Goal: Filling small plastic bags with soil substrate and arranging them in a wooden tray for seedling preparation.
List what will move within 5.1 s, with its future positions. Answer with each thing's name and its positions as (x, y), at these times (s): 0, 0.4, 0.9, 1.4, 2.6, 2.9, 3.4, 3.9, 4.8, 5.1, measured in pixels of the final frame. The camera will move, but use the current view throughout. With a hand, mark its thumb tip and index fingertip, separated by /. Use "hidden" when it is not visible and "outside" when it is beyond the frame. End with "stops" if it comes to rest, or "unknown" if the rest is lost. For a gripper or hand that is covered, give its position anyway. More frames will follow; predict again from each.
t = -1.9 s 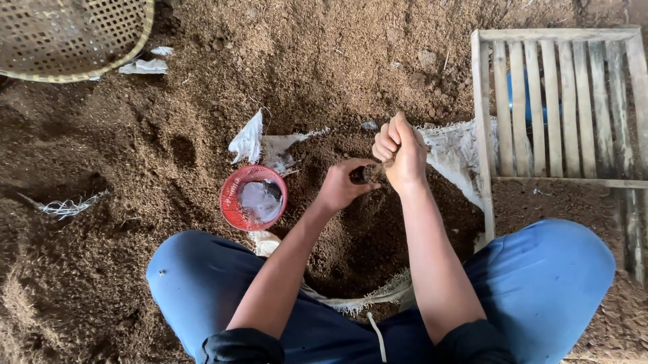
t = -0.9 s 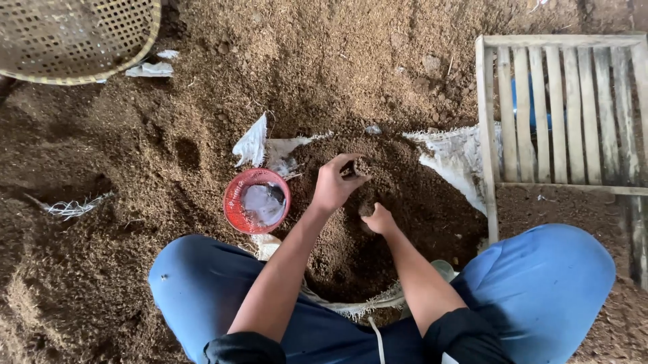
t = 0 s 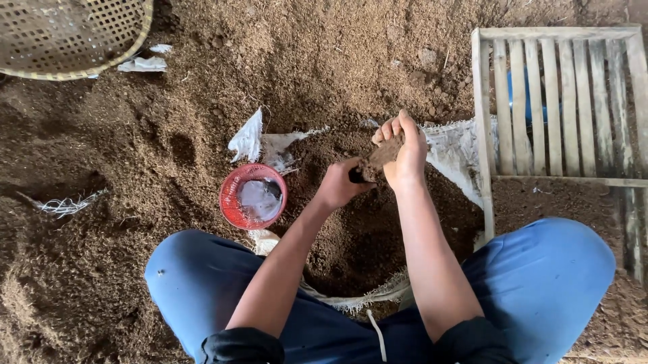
small clear plastic seedling bag: (363, 173) (353, 164) (355, 164) (355, 162) (372, 151) (400, 114) outside outside outside outside
left hand: (377, 185)/(365, 162) (365, 172)/(355, 156) (366, 174)/(355, 160) (365, 167)/(359, 152) (360, 163)/(363, 143) (342, 168)/(348, 145) (336, 181)/(342, 168) (348, 168)/(351, 165) (576, 268)/(597, 273) outside
right hand: (405, 109)/(397, 134) (341, 150)/(362, 110) (352, 144)/(360, 132) (349, 160)/(355, 156) (363, 164)/(371, 143) (374, 121)/(391, 102) outside outside outside outside

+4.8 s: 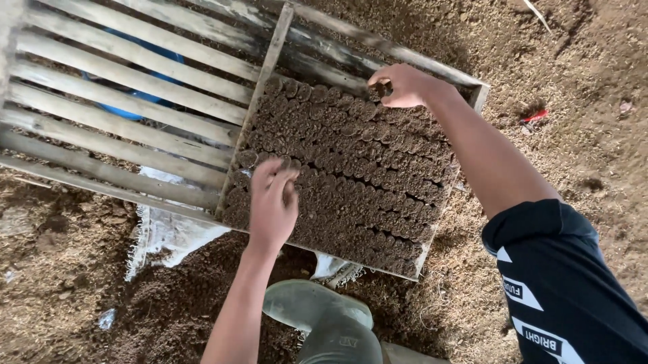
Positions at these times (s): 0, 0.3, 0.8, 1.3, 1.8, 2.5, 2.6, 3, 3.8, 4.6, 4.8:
small clear plastic seedling bag: (381, 90) (380, 88) (379, 91) (380, 91) (388, 88) (395, 92) (394, 91) (385, 94) (386, 97) stops
left hand: (292, 187)/(296, 172) (340, 116)/(346, 97) (357, 110)/(365, 91) (361, 109)/(373, 89) (370, 110)/(378, 91) (375, 112)/(381, 92) (373, 112)/(380, 93) (354, 100)/(366, 82) (337, 106)/(351, 84) (369, 124)/(382, 109) (367, 125)/(381, 111)
right hand: (390, 103)/(368, 86) (381, 80)/(369, 84) (380, 85)/(380, 92) (379, 85)/(376, 89) (393, 81)/(386, 80) (413, 86)/(392, 78) (408, 86)/(389, 80) (395, 87)/(382, 88) (405, 96)/(381, 96) (398, 107)/(403, 107) (400, 102)/(394, 103)

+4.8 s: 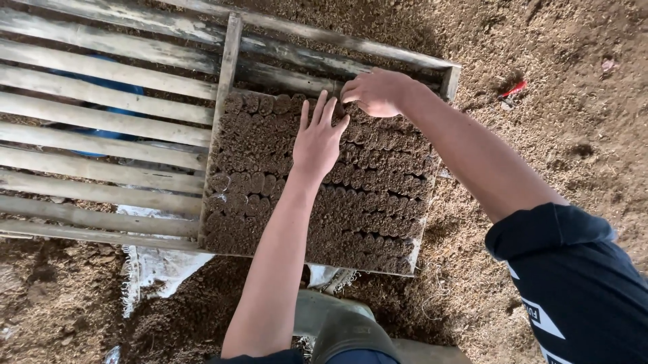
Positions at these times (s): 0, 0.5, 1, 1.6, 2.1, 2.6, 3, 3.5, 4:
left hand: (333, 136)/(345, 118) (319, 134)/(337, 111) (278, 140)/(291, 121) (111, 322)/(107, 329) outside outside outside outside outside
right hand: (363, 106)/(357, 108) (348, 101)/(347, 101) (343, 70)/(339, 66) outside/(15, 307) outside outside outside outside outside

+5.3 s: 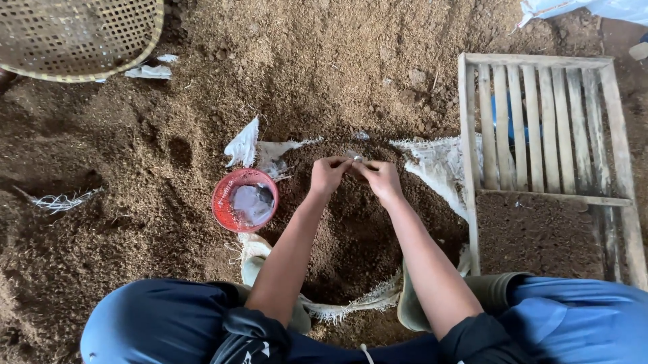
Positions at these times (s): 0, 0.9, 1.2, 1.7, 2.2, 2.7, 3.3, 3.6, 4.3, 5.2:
small clear plastic seedling bag: (353, 158) (356, 163) (360, 166) (357, 167) (366, 157) (368, 153) (361, 155) (359, 157) (355, 161) (352, 163)
left hand: (350, 164)/(350, 164) (349, 160)/(345, 159) (365, 165)/(362, 160) (353, 170)/(351, 164) (333, 196)/(315, 186) (353, 195)/(354, 181) (361, 159)/(359, 157) (359, 162)/(359, 159) (351, 164)/(351, 160) (349, 167)/(352, 166)
right hand: (357, 166)/(360, 167) (363, 163)/(368, 163) (359, 165)/(363, 161) (363, 164)/(368, 161) (373, 158)/(378, 154) (373, 151)/(378, 150) (368, 159)/(363, 153) (365, 159)/(362, 153) (361, 164)/(365, 161) (359, 161)/(359, 161)

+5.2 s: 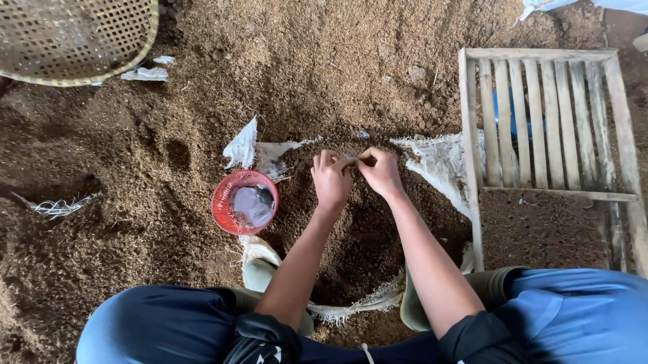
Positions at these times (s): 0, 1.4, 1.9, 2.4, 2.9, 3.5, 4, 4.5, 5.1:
small clear plastic seedling bag: (350, 163) (347, 169) (346, 175) (344, 177) (344, 180) (343, 178) (343, 180) (343, 180) (339, 184)
left hand: (348, 167)/(351, 166) (348, 171)/(345, 169) (344, 178)/(345, 173) (343, 180)/(344, 176) (347, 176)/(342, 178) (347, 187)/(342, 181) (345, 187)/(339, 181) (343, 187)/(340, 183) (339, 188)/(339, 183)
right hand: (357, 161)/(358, 161) (352, 174)/(353, 174) (348, 190)/(359, 181) (361, 177)/(355, 192) (377, 118)/(365, 138) (381, 114)/(367, 138) (374, 118)/(370, 143) (359, 144)/(352, 148) (337, 220)/(344, 210)

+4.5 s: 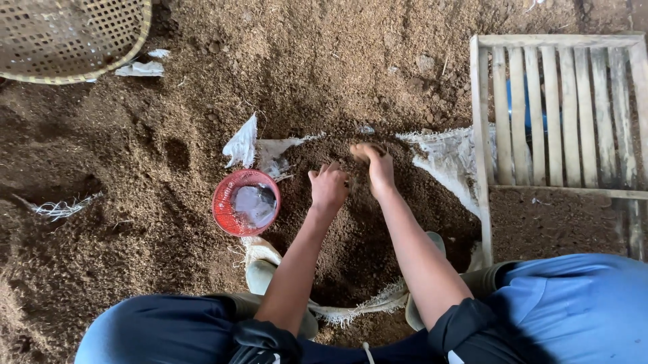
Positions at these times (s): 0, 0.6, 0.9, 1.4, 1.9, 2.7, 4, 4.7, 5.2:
right hand: (363, 145)/(356, 149) (341, 220)/(348, 210) (367, 159)/(365, 172) (373, 119)/(368, 146) (374, 124)/(367, 135) (343, 182)/(346, 175) (346, 198)/(354, 182) (356, 175)/(354, 181) (346, 155)/(349, 162)

